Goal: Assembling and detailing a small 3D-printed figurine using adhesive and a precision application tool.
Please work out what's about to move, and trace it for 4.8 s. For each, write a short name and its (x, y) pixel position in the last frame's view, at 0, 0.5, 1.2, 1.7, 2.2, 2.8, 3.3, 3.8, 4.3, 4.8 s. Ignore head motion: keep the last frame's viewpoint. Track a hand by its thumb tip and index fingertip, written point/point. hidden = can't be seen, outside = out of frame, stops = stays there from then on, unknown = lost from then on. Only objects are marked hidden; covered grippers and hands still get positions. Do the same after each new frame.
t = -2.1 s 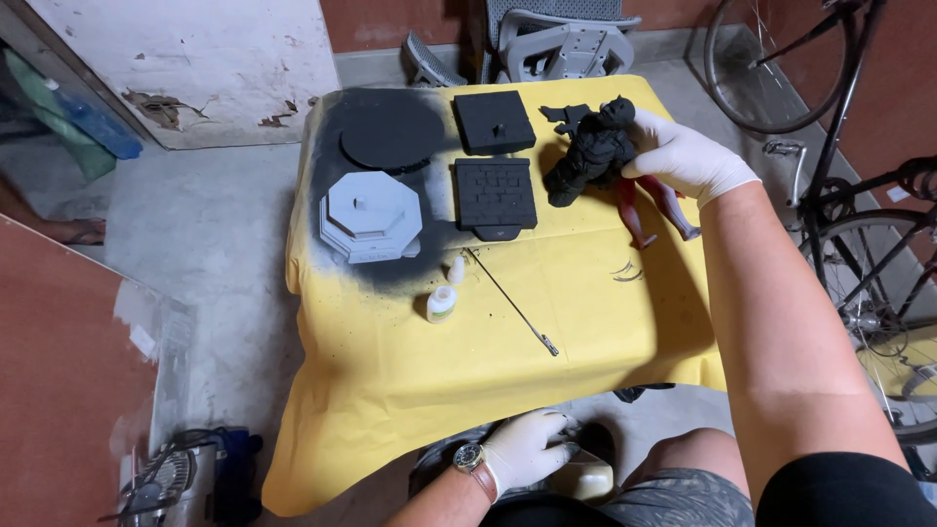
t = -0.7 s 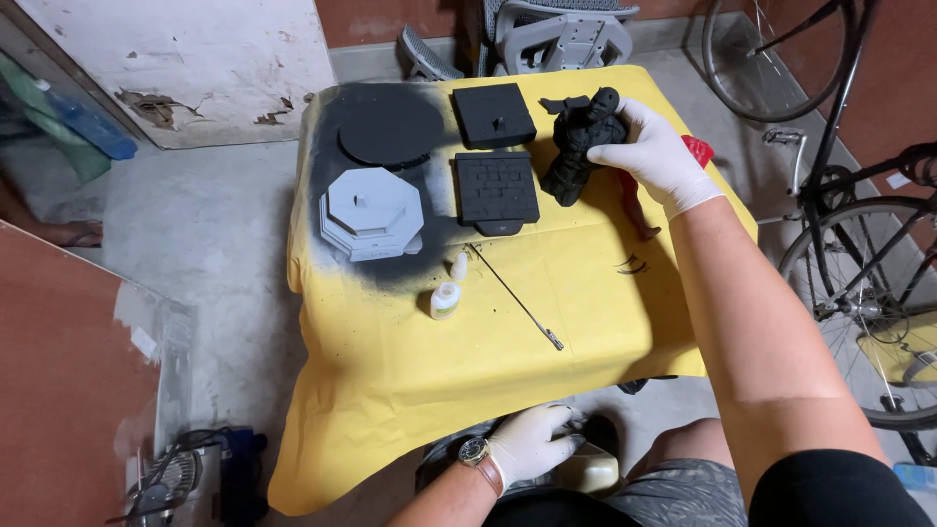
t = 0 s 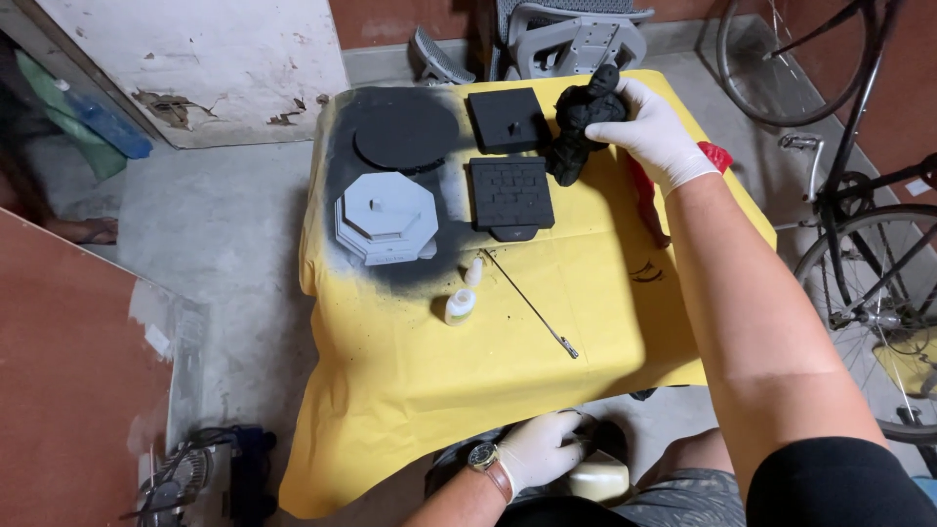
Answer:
black figurine torso: (584, 122) (585, 122) (594, 149) (602, 156) (601, 154) (602, 158) (599, 152) (687, 147) (743, 208) (756, 239)
left hand: (588, 446)/(596, 439) (586, 446)/(600, 434) (588, 446)/(592, 436) (586, 446)/(598, 437) (587, 446)/(598, 434) (644, 515)/(664, 505) (559, 140)/(560, 122) (675, 167)/(659, 107) (745, 232)/(751, 151) (784, 309)/(735, 170)
right hand: (590, 131)/(589, 91) (591, 129)/(593, 91) (608, 155)/(604, 115) (625, 165)/(616, 122) (627, 158)/(618, 123) (624, 163)/(615, 122) (606, 164)/(616, 117) (658, 183)/(695, 125) (692, 236)/(758, 163) (692, 265)/(876, 198)

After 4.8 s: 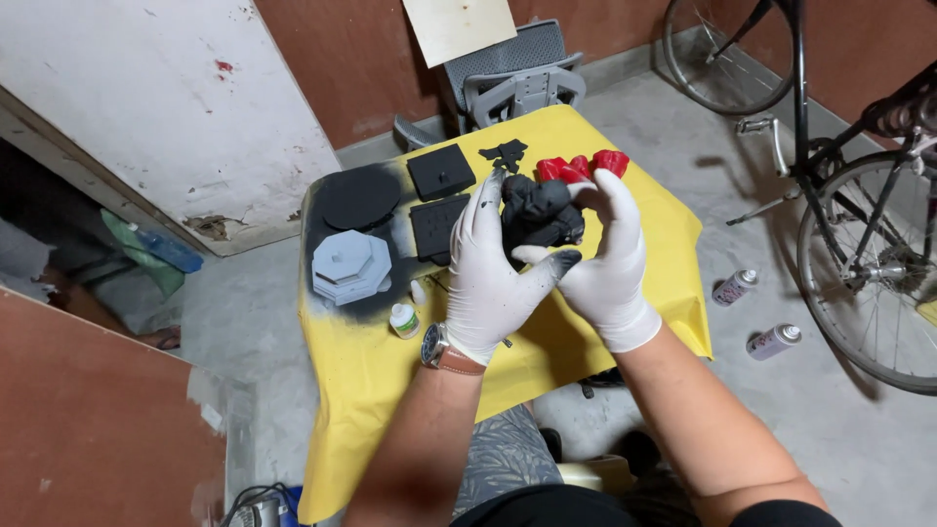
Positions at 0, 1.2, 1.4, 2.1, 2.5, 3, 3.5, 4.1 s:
black figurine torso: (539, 217) (550, 347) (556, 355) (572, 344) (559, 333) (556, 352) (562, 368) (565, 359)
left hand: (573, 261)/(504, 174) (564, 374)/(550, 295) (580, 387)/(561, 303) (584, 409)/(571, 278) (569, 384)/(546, 275) (578, 386)/(557, 289) (580, 385)/(575, 322) (587, 386)/(574, 312)
right hand: (515, 246)/(600, 170) (578, 403)/(558, 294) (579, 406)/(563, 306) (593, 411)/(597, 273) (581, 397)/(564, 269) (573, 401)/(562, 295) (575, 405)/(573, 321) (596, 411)/(573, 312)

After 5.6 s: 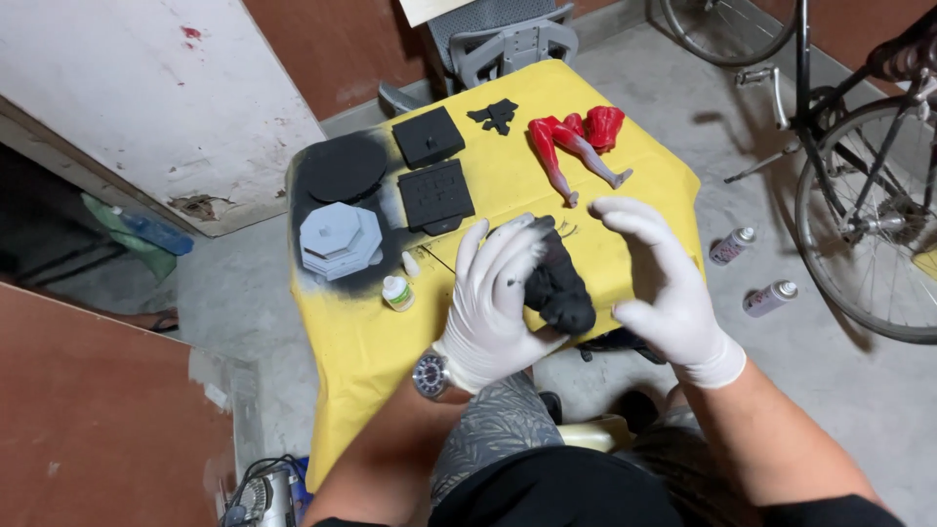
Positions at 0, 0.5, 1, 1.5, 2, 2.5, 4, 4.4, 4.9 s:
black figurine torso: (553, 278) (581, 254) (593, 293) (579, 314) (577, 325) (583, 337) (561, 278) (547, 248) (545, 246)
left hand: (584, 305)/(545, 246) (572, 284)/(552, 220) (567, 278)/(572, 245) (563, 285)/(564, 276) (559, 295)/(558, 282) (562, 315)/(554, 309) (533, 270)/(529, 237) (563, 296)/(509, 214) (539, 286)/(506, 215)
right hand: (606, 313)/(601, 222) (568, 270)/(591, 231) (622, 286)/(610, 242) (601, 315)/(598, 269) (597, 319)/(590, 273) (588, 325)/(575, 293) (571, 262)/(561, 228) (543, 247)/(555, 211) (529, 263)/(551, 230)

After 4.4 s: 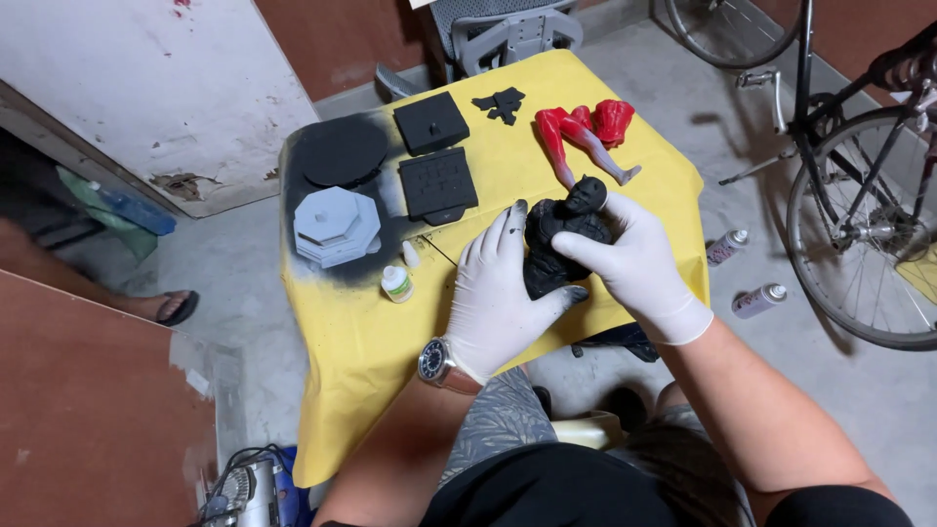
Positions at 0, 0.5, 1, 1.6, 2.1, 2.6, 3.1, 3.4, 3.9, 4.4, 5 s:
black figurine torso: (561, 242) (559, 240) (532, 244) (553, 258) (549, 259) (522, 252) (538, 267) (547, 268) (544, 271) (549, 277) (552, 274)
left hand: (576, 292)/(523, 205) (552, 281)/(521, 206) (542, 275)/(502, 203) (561, 291)/(533, 203) (547, 277)/(533, 206) (528, 262)/(517, 211) (550, 297)/(529, 212) (560, 303)/(534, 213) (549, 308)/(532, 214) (541, 303)/(543, 235) (548, 300)/(555, 224)
right hand: (555, 241)/(569, 204) (541, 257)/(565, 223) (574, 253)/(570, 195) (585, 282)/(575, 185) (578, 284)/(567, 186) (661, 267)/(633, 88) (566, 323)/(558, 187) (572, 327)/(568, 190) (556, 332)/(574, 195) (549, 334)/(582, 204) (568, 323)/(588, 196)

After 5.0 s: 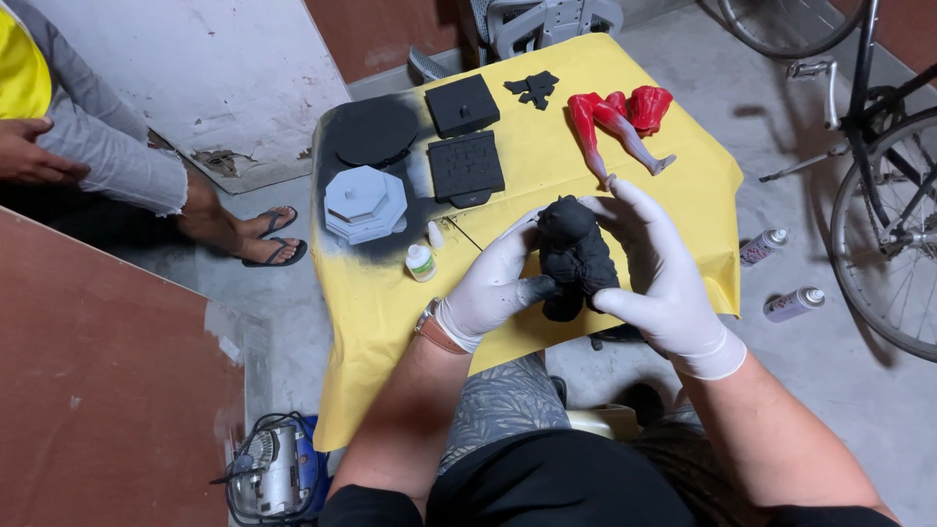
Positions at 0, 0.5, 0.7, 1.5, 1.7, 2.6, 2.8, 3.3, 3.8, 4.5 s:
left hand: (566, 285)/(578, 210) (576, 285)/(575, 209) (577, 283)/(570, 211) (583, 278)/(580, 203) (583, 274)/(580, 201) (583, 277)/(580, 205) (586, 278)/(583, 204) (566, 274)/(559, 202) (568, 280)/(565, 225) (570, 263)/(565, 213)
right hand: (585, 308)/(614, 182) (590, 309)/(611, 187) (601, 307)/(608, 187) (619, 281)/(625, 188) (618, 276)/(623, 184) (621, 274)/(625, 187) (622, 274)/(628, 188) (609, 290)/(616, 183) (562, 310)/(633, 188) (549, 281)/(592, 222)

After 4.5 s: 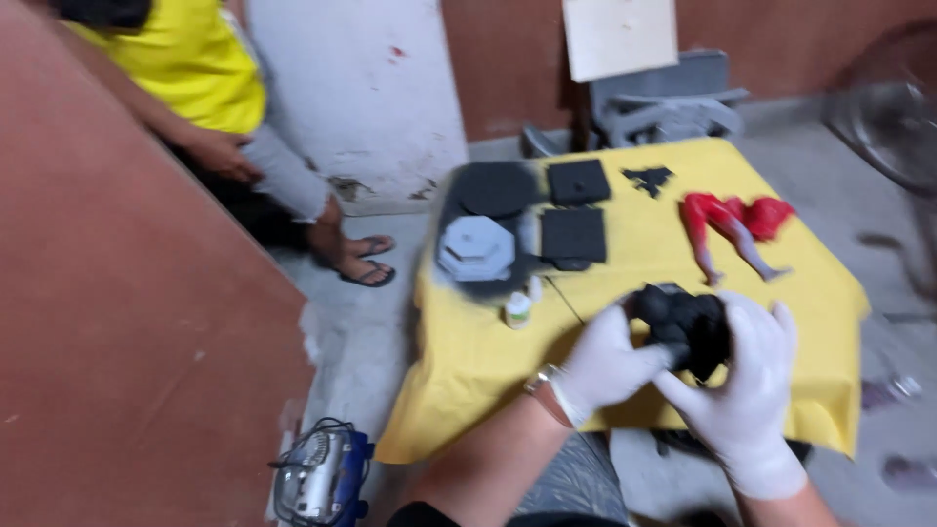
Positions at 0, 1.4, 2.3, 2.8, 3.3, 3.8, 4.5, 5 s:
black figurine torso: (682, 326) (669, 332) (682, 329) (679, 331) (692, 331) (695, 334) (688, 325) (702, 344)
left hand: (679, 344)/(681, 296) (676, 344)/(679, 305) (686, 354)/(669, 289) (689, 363)/(676, 298) (707, 373)/(682, 314) (713, 371)/(688, 315) (709, 362)/(681, 302) (702, 388)/(695, 325)
right hand: (653, 356)/(710, 310) (669, 351)/(691, 305) (660, 348)/(739, 317) (663, 355)/(720, 336) (660, 354)/(746, 325) (652, 367)/(736, 335) (673, 355)/(735, 316) (716, 379)/(748, 359)

